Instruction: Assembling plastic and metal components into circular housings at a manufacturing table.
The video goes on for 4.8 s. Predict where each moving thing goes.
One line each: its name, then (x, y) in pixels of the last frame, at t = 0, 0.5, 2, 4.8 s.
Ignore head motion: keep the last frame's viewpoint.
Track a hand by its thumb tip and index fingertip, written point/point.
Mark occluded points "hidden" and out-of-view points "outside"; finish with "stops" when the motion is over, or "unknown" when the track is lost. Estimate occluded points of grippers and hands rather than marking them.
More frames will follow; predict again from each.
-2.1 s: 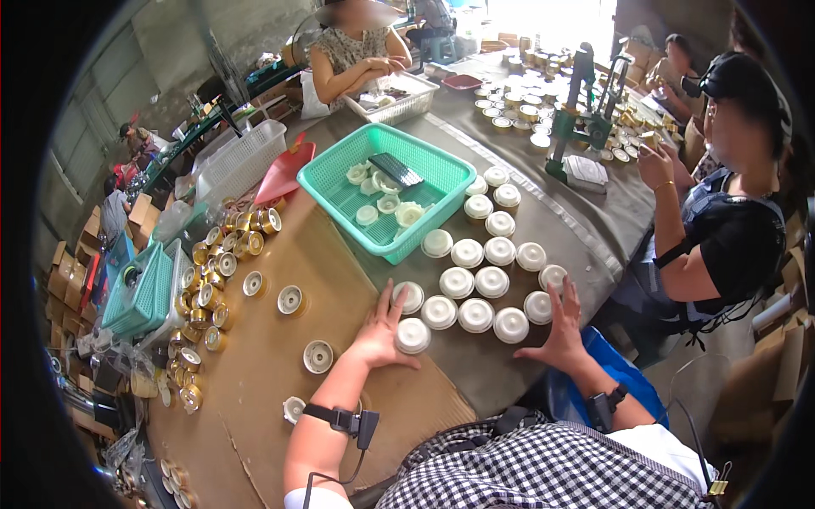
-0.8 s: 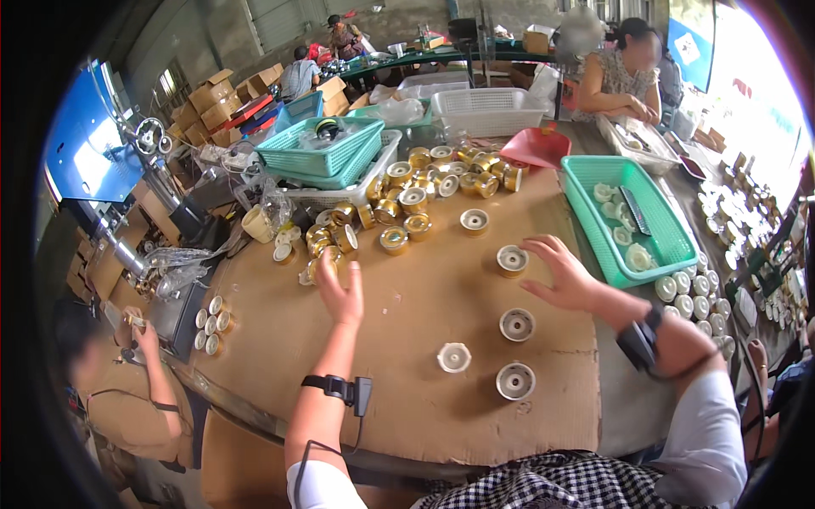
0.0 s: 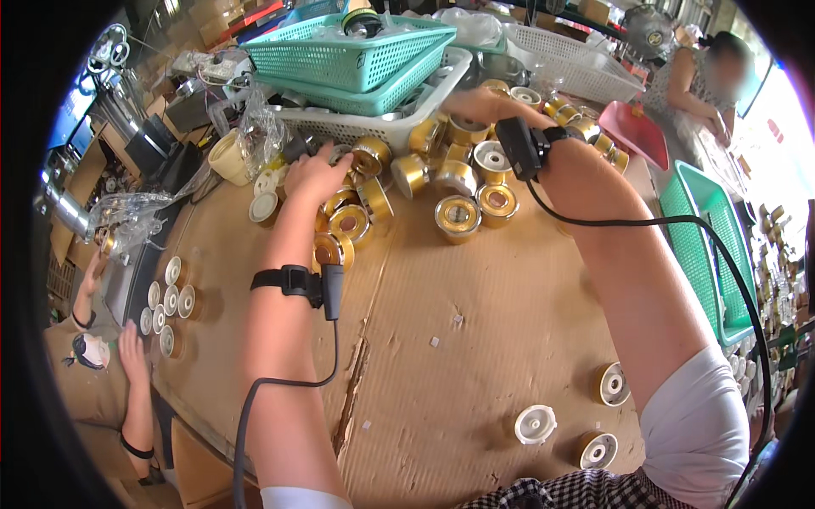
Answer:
left hand: (350, 153)/(327, 140) (347, 173)/(332, 169) (555, 318)/(553, 300) unknown
right hand: (439, 117)/(441, 112) (419, 144)/(419, 141) (588, 300)/(570, 252) (636, 349)/(640, 309)

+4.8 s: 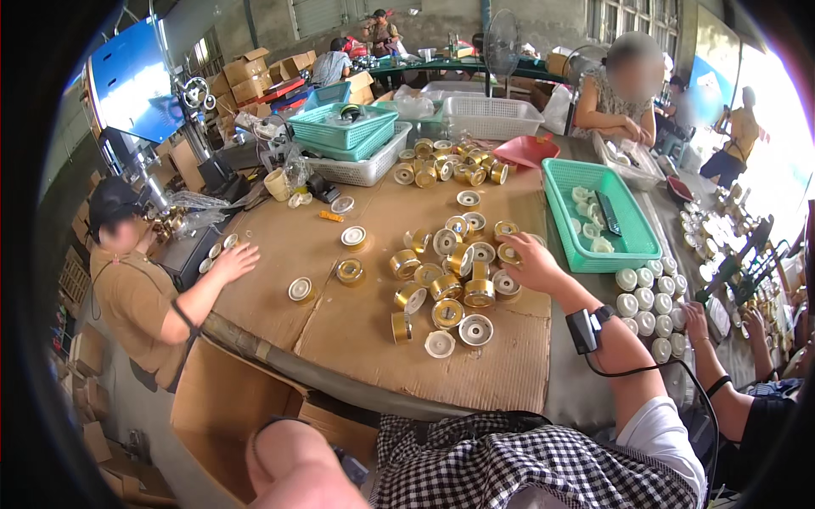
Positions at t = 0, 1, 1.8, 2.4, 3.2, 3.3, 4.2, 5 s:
gold circular housing: (401, 327) (419, 327) (402, 310) stops
gold circular housing: (447, 313) (447, 313) (447, 313) (457, 344) (448, 372) (449, 359) (459, 340) (459, 340)
gold circular housing: (479, 293) (479, 293) (497, 318) stops
gold circular housing: (511, 252) (540, 317) (518, 352) stops
gold circular housing: (409, 296) (409, 296) (430, 331) (422, 338) (410, 347) stops
gold circular housing: (506, 232) (506, 232) (506, 232) (506, 232) (506, 232) (506, 232) (502, 232) (511, 255)
right hand: (503, 269)/(496, 240) (545, 315)/(545, 305) (490, 334)/(500, 313) (524, 265)/(528, 240) (513, 275)/(496, 251) (511, 281)/(494, 255) (498, 238)/(497, 224) (499, 263)/(497, 248)

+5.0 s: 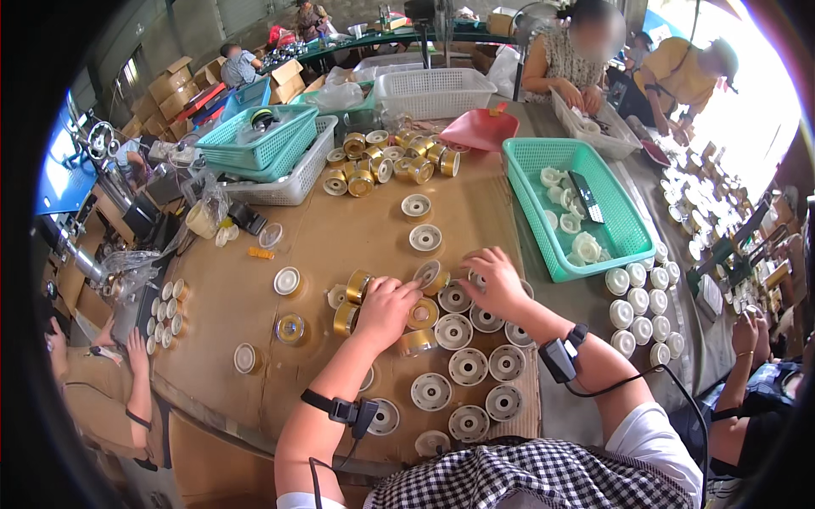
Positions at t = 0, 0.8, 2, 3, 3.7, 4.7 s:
gold housing with beige cover: (246, 359) (246, 359) (246, 359) (246, 359) (246, 359) (282, 339)
gold housing with white cover: (288, 281) (288, 281) (288, 281) (288, 281) (331, 334) (327, 324)
gold circular housing: (416, 342) (416, 342) (424, 372) (441, 358) stops
gold circular housing: hidden (377, 312) (361, 301) stops
gold circular housing: (422, 313) (422, 313) (399, 346) (404, 320) stops
gold circular housing: (359, 286) (359, 286) (359, 286) (344, 266) (386, 264) (389, 271)
left hand: (408, 309)/(418, 295) (380, 301)/(371, 287) (363, 352)/(346, 331) (319, 335)/(301, 319) (348, 349)/(323, 312) (301, 346)/(279, 311)
right hand: (465, 282)/(460, 264) (429, 330)/(407, 296) (423, 378)/(407, 352) (347, 283)/(343, 250) (380, 278)/(392, 259) (473, 390)/(474, 381)

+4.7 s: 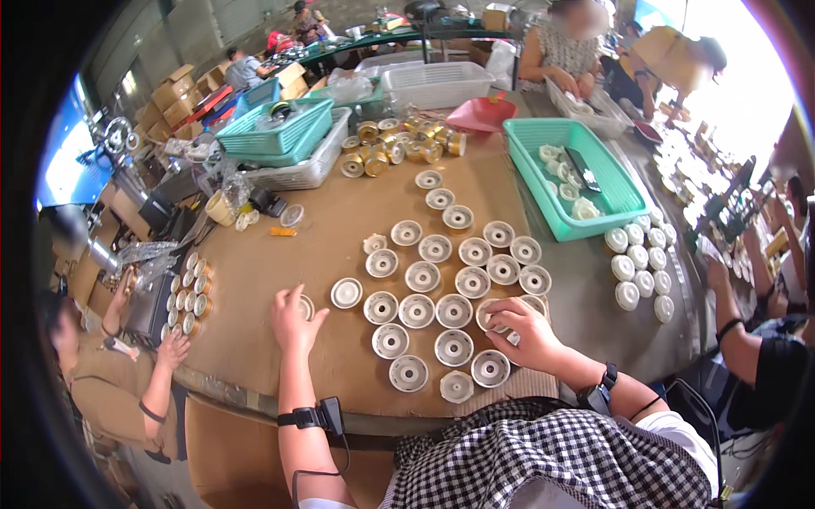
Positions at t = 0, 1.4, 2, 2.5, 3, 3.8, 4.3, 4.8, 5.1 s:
white plastic insert with ragged rim: (456, 387) (451, 385) (560, 335) (581, 347) stops
gold housing with beige cover: (303, 308) hidden (432, 376) (541, 353) (589, 332) (633, 310) stops
gold housing with white cover: (346, 293) (354, 278) (446, 312) (570, 295) (636, 345) (658, 308) stops
left hand: (322, 316)/(300, 282) (361, 297)/(371, 264) (404, 310)/(437, 270) (549, 283)/(561, 251) (612, 359)/(645, 351) (606, 451)/(604, 444) (590, 455)/(588, 448) (557, 480)/(557, 480) (558, 495)/(557, 494)
right hand: (490, 337)/(491, 328) (468, 402)/(458, 391) (563, 350)/(562, 345) (586, 370)/(584, 360) (624, 431)/(626, 422) (598, 438)/(592, 437) (603, 437)/(597, 436) (594, 440)/(588, 441) (604, 456)/(597, 458)

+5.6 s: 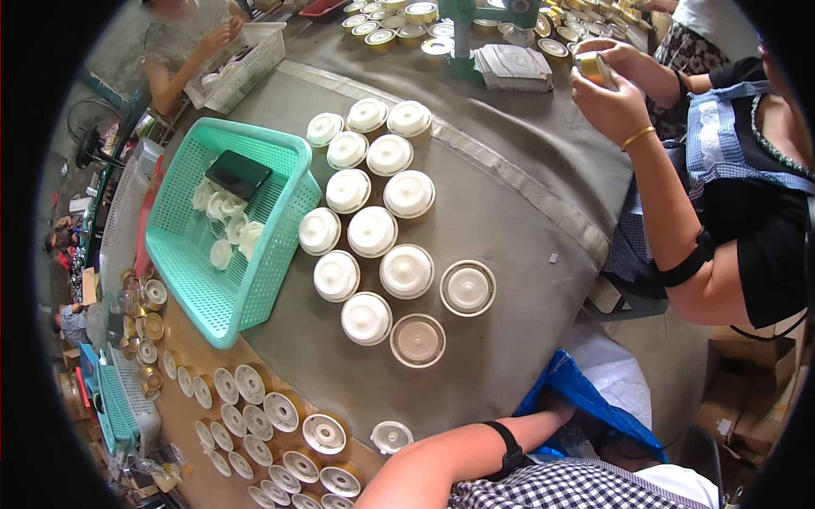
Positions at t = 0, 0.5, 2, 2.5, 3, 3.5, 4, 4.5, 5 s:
white plastic insert with ragged rim: (391, 438) (391, 438) (391, 438) (391, 438) (391, 438) (404, 438) (415, 438) (361, 460) (361, 460)
bunch of metal springs: hidden (602, 437) (282, 364) (261, 379) stops
metal coil spring: hidden hidden (267, 368) (260, 381) (269, 365) (271, 441) (280, 416) stops
metal coil spring: hidden hidden (313, 429) (313, 429) (361, 358) (324, 436) stops
metal coil spring: hidden hidden (388, 489) (388, 489) (388, 489) (388, 489) (366, 492) (347, 494) (328, 491)
metal coil spring: hidden hidden (315, 412) (315, 412) (315, 412) (315, 412) (315, 412) (301, 399) (304, 461)
left hand: (584, 426)/(581, 420) (637, 403)/(619, 385) (295, 365)/(258, 326) (283, 374)/(274, 358) (283, 357)/(273, 348) (292, 443)/(261, 423) (299, 410)/(270, 393) (316, 407)/(289, 381) (320, 470)/(296, 453)
right hand: (588, 378)/(582, 381) (608, 392)/(603, 391) (256, 329)/(247, 306) (286, 366)/(275, 327) (381, 353)/(366, 335) (357, 436)/(339, 431) (438, 463)/(418, 460) (380, 502)/(369, 499) (383, 444)/(364, 438)

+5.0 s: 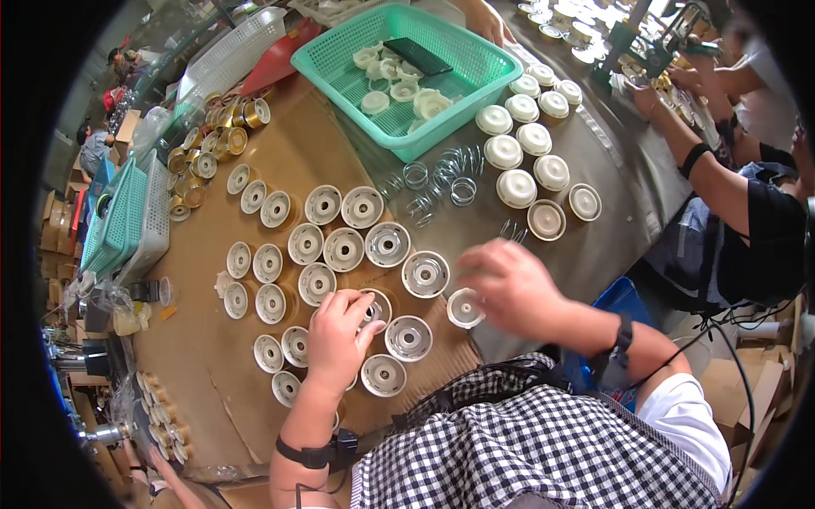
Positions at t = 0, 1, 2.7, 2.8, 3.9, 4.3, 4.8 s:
bunch of metal springs: (446, 176) (446, 176) (446, 176) (446, 176) (446, 176) (474, 159) (253, 351)
left hand: (381, 326)/(368, 297) (333, 254)/(321, 230) (409, 189)/(413, 181) (410, 191)/(415, 182) (414, 245)/(406, 225) (477, 176)/(477, 144) (267, 343)/(262, 315)
right hand: (479, 304)/(467, 291) (373, 216)/(370, 212) (439, 185)/(431, 177) (442, 184)/(434, 177) (488, 221)/(484, 213) (508, 276)/(507, 267) (370, 331)/(359, 321)

